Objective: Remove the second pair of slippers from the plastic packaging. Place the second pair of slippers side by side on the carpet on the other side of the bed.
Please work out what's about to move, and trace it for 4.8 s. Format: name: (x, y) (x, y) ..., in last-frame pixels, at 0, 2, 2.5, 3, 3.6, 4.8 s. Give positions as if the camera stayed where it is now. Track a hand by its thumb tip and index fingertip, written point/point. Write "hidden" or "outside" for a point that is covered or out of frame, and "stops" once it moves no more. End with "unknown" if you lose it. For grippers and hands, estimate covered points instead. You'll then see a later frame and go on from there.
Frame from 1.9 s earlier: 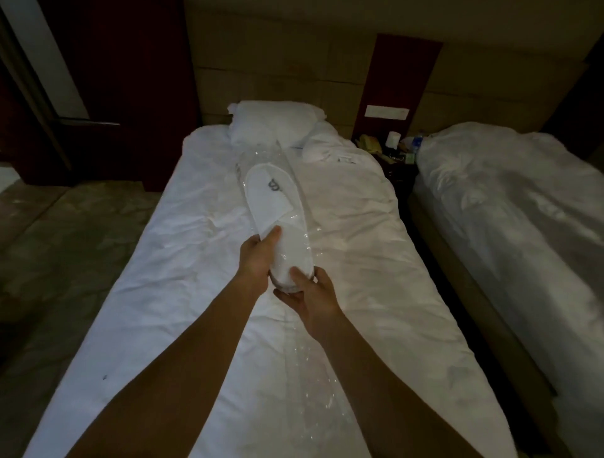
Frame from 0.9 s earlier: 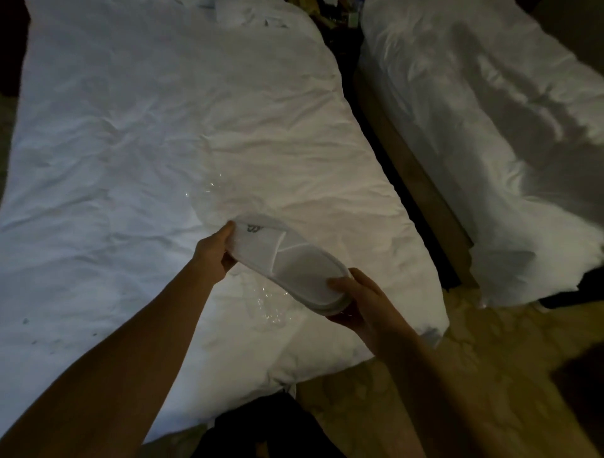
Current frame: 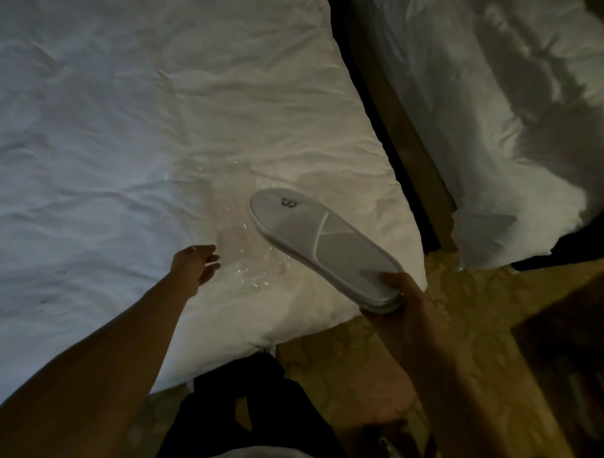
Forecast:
white slipper with logo: (327, 246) outside outside outside outside outside
left hand: (215, 249)/(215, 250) outside unknown
right hand: (381, 278)/(367, 260) outside unknown

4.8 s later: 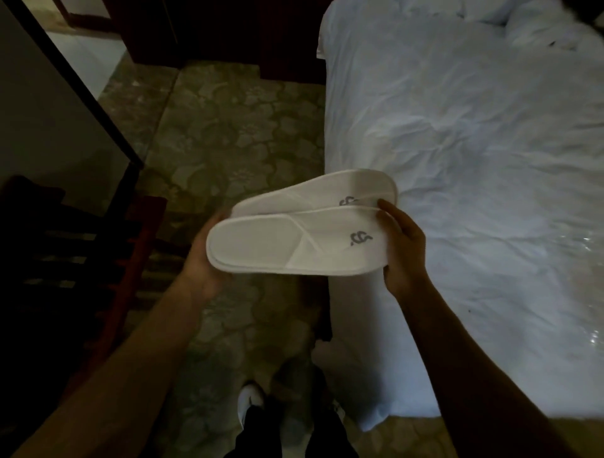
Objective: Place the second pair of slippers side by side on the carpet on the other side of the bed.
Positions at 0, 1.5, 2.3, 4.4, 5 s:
white slipper with logo: (302, 243) (298, 263) (299, 308) (310, 328) (310, 337)
white slipper with logo: (314, 195) (255, 271) (267, 309) (286, 327) (288, 333)
left hand: (226, 214)/(250, 223) (256, 277)/(249, 271) (264, 316)/(260, 308) (286, 342)/(272, 323) (289, 350)/(275, 329)
right hand: (377, 214)/(377, 201) (316, 300)/(321, 294) (301, 340)/(306, 334) (311, 354)/(319, 353) (311, 361)/(323, 352)

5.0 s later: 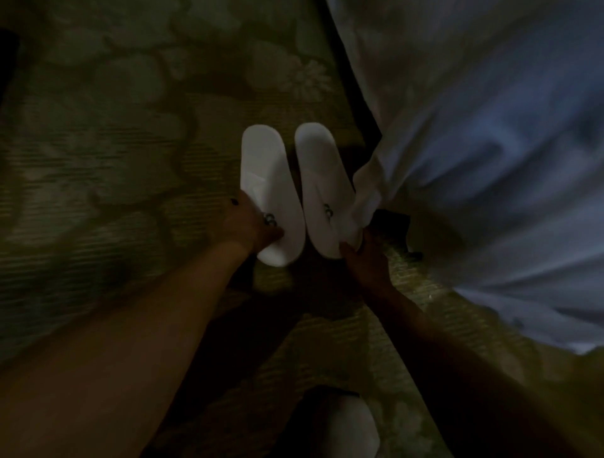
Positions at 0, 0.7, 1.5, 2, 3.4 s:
left hand: (282, 229)/(240, 193) (285, 237)/(247, 202) (288, 229)/(248, 198) (288, 228)/(249, 197) (273, 195)/(275, 201)
right hand: (340, 239)/(361, 220) (350, 250)/(368, 231) (353, 254)/(360, 236) (356, 253)/(360, 236) (339, 239)/(338, 246)

